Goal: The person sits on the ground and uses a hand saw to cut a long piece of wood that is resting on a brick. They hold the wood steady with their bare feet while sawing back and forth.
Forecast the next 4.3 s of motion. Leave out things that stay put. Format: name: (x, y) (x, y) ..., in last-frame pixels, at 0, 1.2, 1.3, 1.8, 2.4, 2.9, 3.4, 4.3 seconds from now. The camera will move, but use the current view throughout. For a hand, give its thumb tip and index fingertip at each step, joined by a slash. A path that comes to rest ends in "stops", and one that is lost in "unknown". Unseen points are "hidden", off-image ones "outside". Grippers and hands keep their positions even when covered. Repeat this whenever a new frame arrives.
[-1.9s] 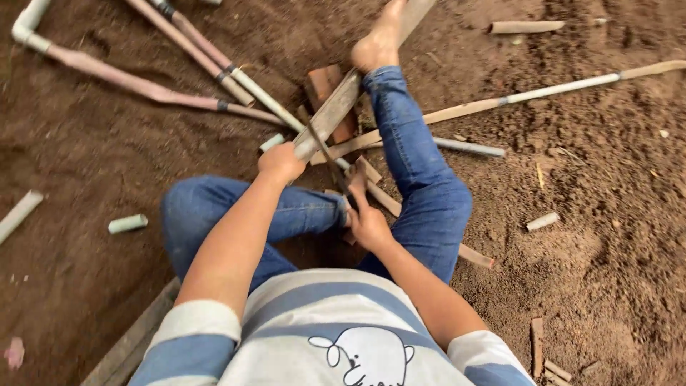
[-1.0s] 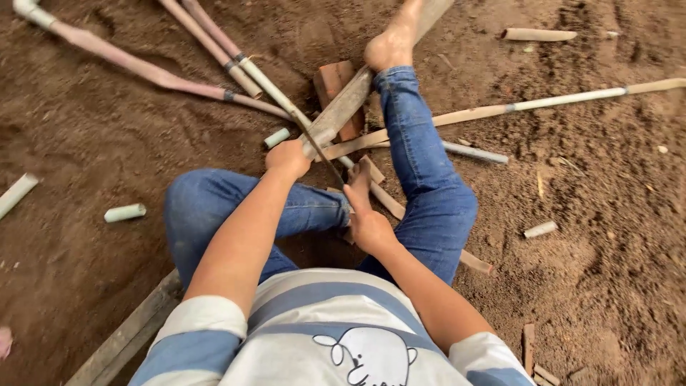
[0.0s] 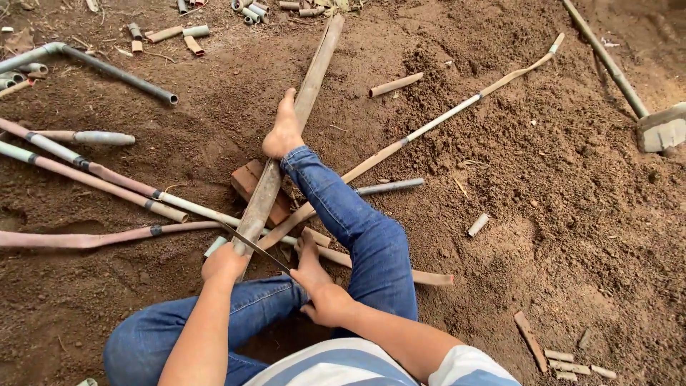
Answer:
short grey PVC pipe piece: (247, 238) (249, 241) (245, 241) (249, 238) (251, 237) (250, 240) (251, 238) (262, 245)
left hand: (246, 257)/(235, 256) (245, 261)/(233, 259) (242, 261)/(230, 259) (244, 259)/(233, 257) (246, 256)/(234, 253) (246, 259)/(235, 257) (248, 259)/(235, 254) (251, 267)/(249, 267)
right hand: (301, 309)/(285, 260) (290, 89)/(294, 127) (286, 86)/(290, 126) (273, 116)/(288, 108) (278, 101)/(289, 111) (276, 147)/(288, 92) (279, 92)/(286, 118) (304, 318)/(295, 274)

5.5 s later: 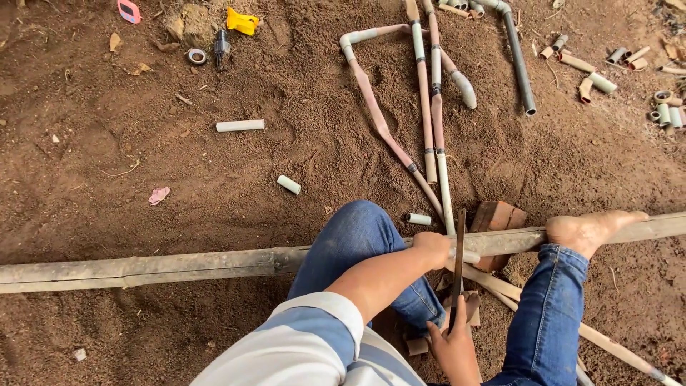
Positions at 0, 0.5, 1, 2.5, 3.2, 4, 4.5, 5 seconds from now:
hand saw with dark narrow blade: (458, 268) (463, 266) (467, 271) (479, 255) (488, 274) (475, 252) (486, 268) (489, 273)
short grey PVC pipe piece: (462, 255) (466, 254) (470, 251) (461, 240) stops
left hand: (443, 255)/(437, 254) (442, 253)/(439, 252) (451, 250)/(442, 250) (442, 251)/(435, 239) stops
right hand: (431, 328)/(464, 299) (439, 330)/(470, 300) (439, 340)/(473, 311) (445, 322)/(478, 292) (449, 342)/(493, 305) (444, 319)/(476, 289) (451, 337)/(494, 302) (450, 344)/(500, 306)

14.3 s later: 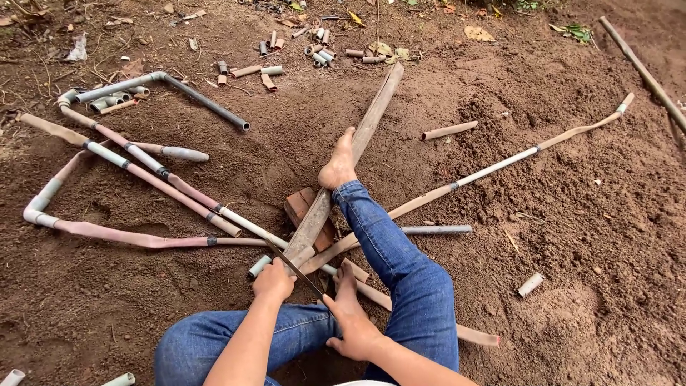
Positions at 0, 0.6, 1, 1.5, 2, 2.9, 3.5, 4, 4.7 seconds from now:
hand saw with dark narrow blade: (298, 271) (300, 271) (300, 269) (299, 269) (297, 266) (299, 277) (326, 253) (327, 261) (322, 257)
short grey PVC pipe piece: (299, 259) (296, 264) (301, 257) (304, 260) (302, 257) (301, 259) (294, 246) (296, 251) (297, 252)
left hand: (294, 276)/(279, 269) (293, 274)/(280, 271) (292, 275)/(281, 269) (293, 274)/(285, 269) (296, 273)/(283, 269) (294, 277)/(282, 270) (294, 256)/(283, 250) (295, 260)/(289, 250) (292, 263)/(285, 256)
right hand: (328, 341)/(318, 284) (331, 340)/(321, 286) (330, 337)/(321, 285) (324, 336)/(316, 286) (321, 333)/(316, 286) (327, 343)/(316, 288) (340, 315)/(344, 273) (341, 314)/(347, 279) (340, 315)/(346, 278)

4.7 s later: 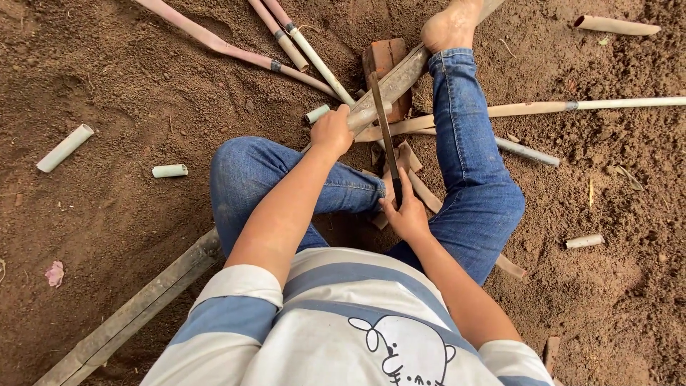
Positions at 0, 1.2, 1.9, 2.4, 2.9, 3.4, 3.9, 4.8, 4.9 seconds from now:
hand saw with dark narrow blade: (386, 136) (363, 129) (363, 137) (362, 135) (365, 135) (369, 137) (366, 139) (368, 133) (364, 127)
left hand: (350, 130)/(344, 120) (348, 130)/(337, 123) (344, 130)/(337, 122) (345, 130)/(335, 122) (352, 129)/(340, 123) (345, 129)/(337, 120) (341, 131)/(335, 126) (337, 135)/(329, 124) (338, 135)/(329, 123)
right hand: (384, 202)/(403, 168) (379, 204)/(386, 167) (374, 209)/(385, 167) (377, 214)/(380, 167) (376, 204)/(390, 165) (379, 203)/(393, 170) (384, 205)/(390, 171) (375, 204)/(387, 159) (375, 204)/(382, 163)

